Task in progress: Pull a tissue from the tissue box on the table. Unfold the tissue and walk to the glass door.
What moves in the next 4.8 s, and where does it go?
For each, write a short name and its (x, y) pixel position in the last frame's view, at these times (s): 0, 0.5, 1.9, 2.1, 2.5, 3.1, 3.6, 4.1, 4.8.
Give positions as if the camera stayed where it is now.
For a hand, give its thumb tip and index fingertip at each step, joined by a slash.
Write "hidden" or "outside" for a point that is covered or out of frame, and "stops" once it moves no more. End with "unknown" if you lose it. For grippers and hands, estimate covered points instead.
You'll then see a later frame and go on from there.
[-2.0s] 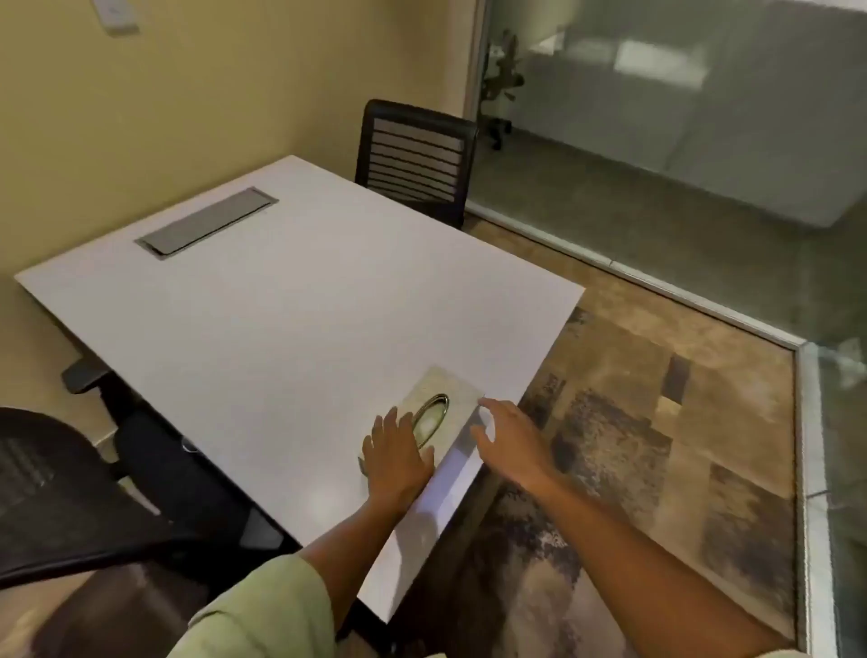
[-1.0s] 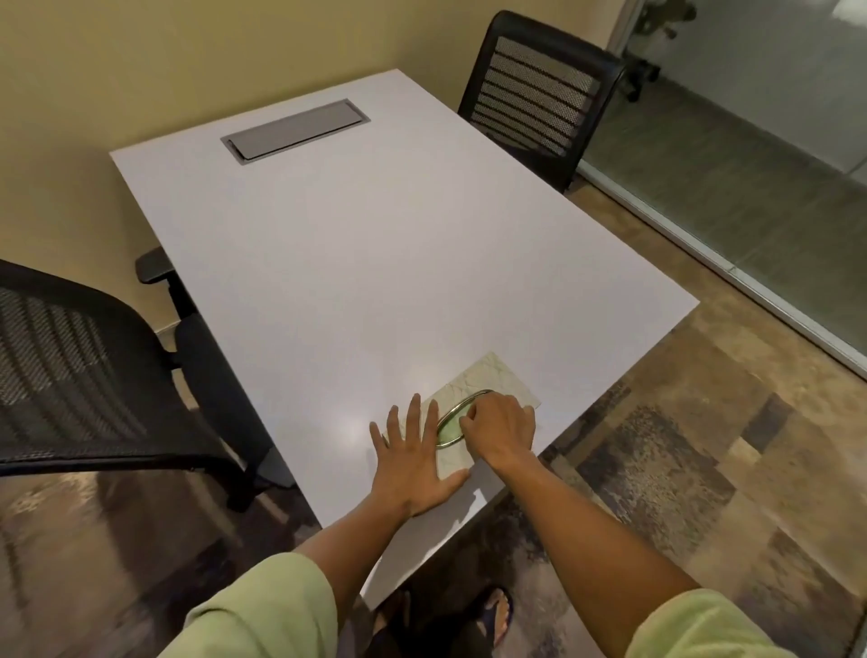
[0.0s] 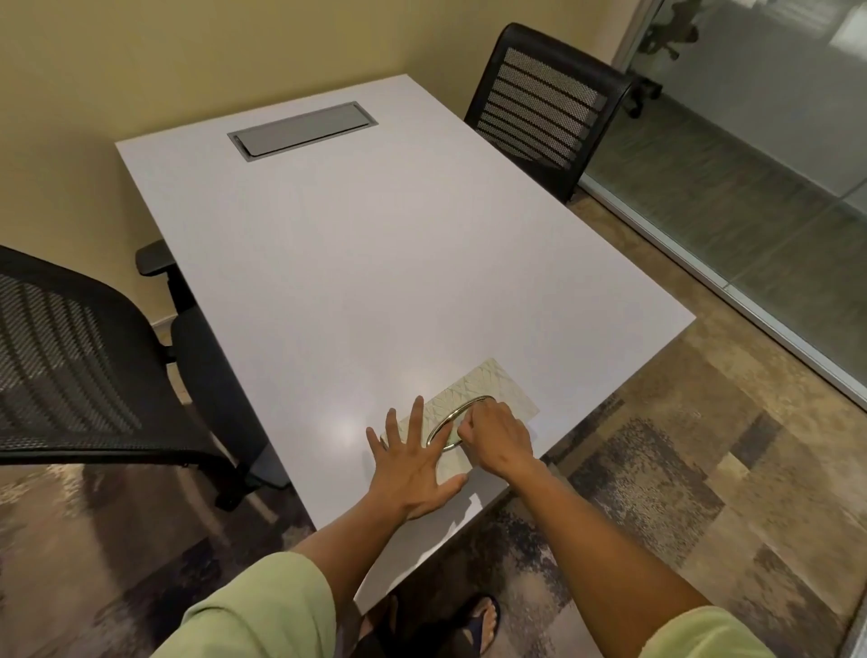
white tissue: hidden hidden (511, 417) (538, 417) (599, 440) (753, 557) outside outside hidden
left hand: (466, 469)/(448, 412) (466, 470)/(449, 415) (469, 474)/(447, 415) (462, 471)/(447, 420) (587, 444)/(576, 464) (767, 548)/(759, 545) outside unknown
right hand: (468, 417)/(473, 429) (481, 441)/(485, 438) (559, 408)/(549, 423) (578, 414)/(563, 427) (616, 452)/(590, 459) (788, 588)/(742, 581) outside unknown

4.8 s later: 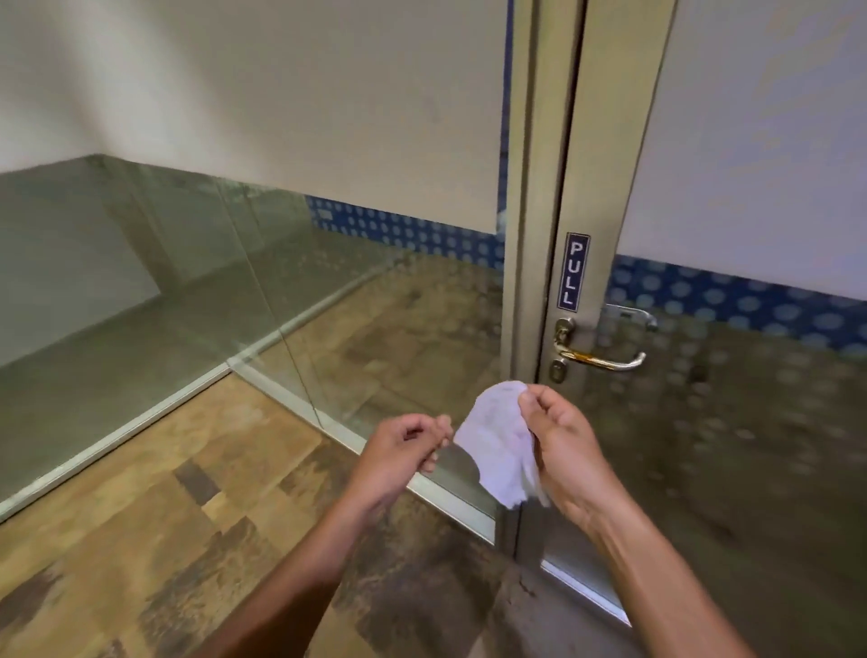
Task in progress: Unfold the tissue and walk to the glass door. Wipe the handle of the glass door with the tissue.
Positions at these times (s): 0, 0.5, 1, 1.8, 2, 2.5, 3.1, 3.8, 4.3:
white tissue: (499, 440) (538, 385) (541, 371) (605, 405) (602, 417) (558, 401) (537, 379) (562, 389) (579, 359)
left hand: (448, 414)/(455, 438) (537, 390)/(551, 397) (517, 347)/(522, 349) (562, 396)/(570, 365) (568, 395)/(582, 369) (583, 385)/(611, 369) (561, 370)/(587, 363) (550, 310)/(547, 313) (541, 276)/(544, 281)
right hand: (520, 395)/(504, 404) (565, 359)/(547, 362) (592, 361)/(578, 362) (698, 409)/(682, 411) (695, 424)/(695, 418) (632, 407)/(623, 405) (551, 373)/(554, 372) (579, 375)/(575, 375) (614, 310)/(609, 320)

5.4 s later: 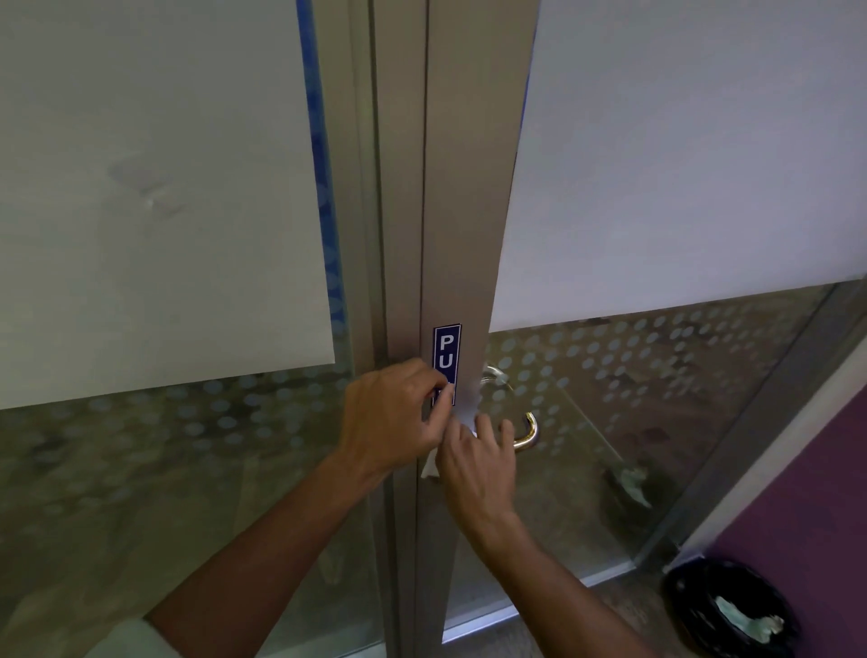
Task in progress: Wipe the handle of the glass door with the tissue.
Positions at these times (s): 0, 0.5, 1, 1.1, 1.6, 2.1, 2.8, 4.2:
white tissue: (432, 464) (460, 461) (489, 468) (490, 468) (523, 459) (517, 436) (535, 474) (458, 472)
left hand: (449, 395)/(436, 383) (456, 368)/(467, 329) (454, 367)/(478, 313) (455, 366)/(479, 314) (456, 366)/(478, 315) (456, 365)/(478, 314) (457, 366)/(478, 314) (456, 364)/(464, 305)
right hand: (450, 466)/(452, 452) (478, 475)/(465, 436) (498, 455)/(482, 442) (500, 452)/(488, 443) (531, 435)/(507, 429) (545, 429)/(514, 417) (542, 470)/(523, 457) (465, 469)/(451, 447)

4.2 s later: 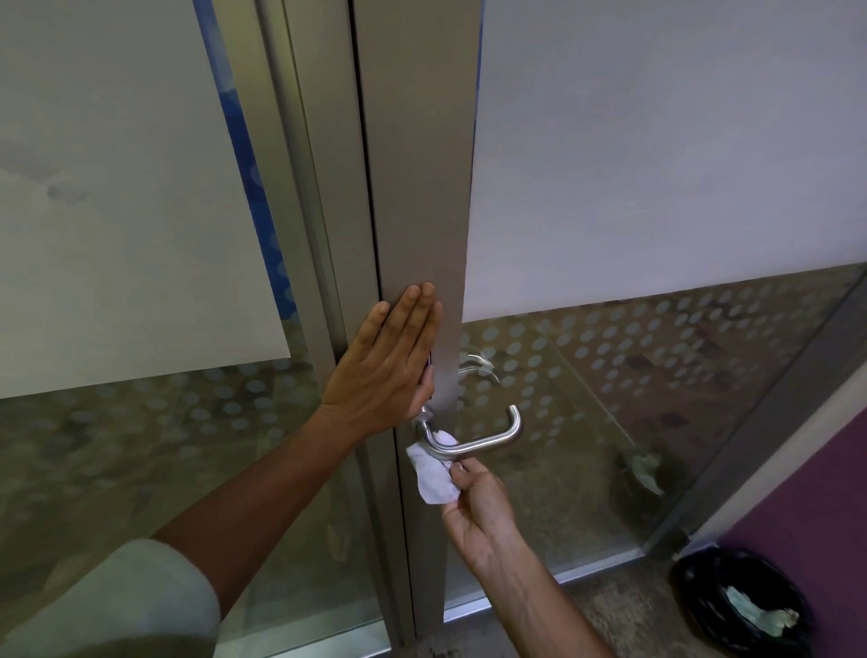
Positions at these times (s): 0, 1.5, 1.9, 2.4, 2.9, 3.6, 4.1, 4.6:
white tissue: (433, 468) (512, 422) (550, 433) (556, 455) (499, 412) (518, 449) (433, 438) (450, 451)
right hand: (440, 465)/(428, 442) (529, 425)/(526, 400) (564, 436)/(572, 407) (550, 471)/(556, 448) (511, 409)/(505, 385) (525, 450)/(524, 438) (419, 454)/(427, 432) (453, 477)/(445, 451)

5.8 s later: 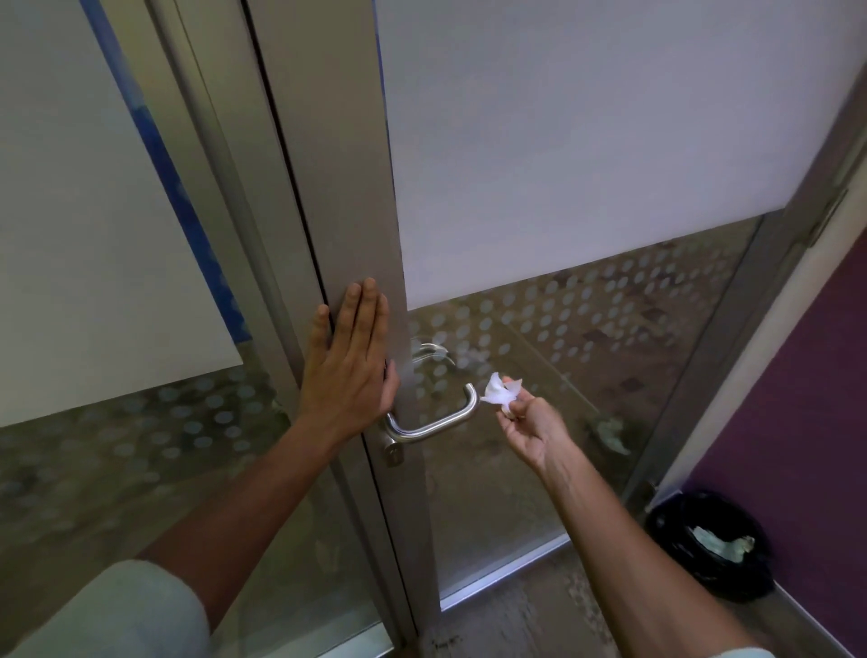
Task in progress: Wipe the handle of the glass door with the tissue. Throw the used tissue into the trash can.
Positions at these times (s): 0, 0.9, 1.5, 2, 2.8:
white tissue: (500, 392) (607, 451) (729, 463) (780, 488) (805, 489)
left hand: (384, 355)/(372, 286) (608, 467)/(603, 420) (721, 464)/(712, 466) (774, 498)/(784, 470) (699, 470)/(689, 463)
right hand: (504, 411)/(497, 381) (606, 458)/(601, 440) (729, 463)/(716, 460) (786, 489)/(775, 483) (807, 493)/(808, 492)

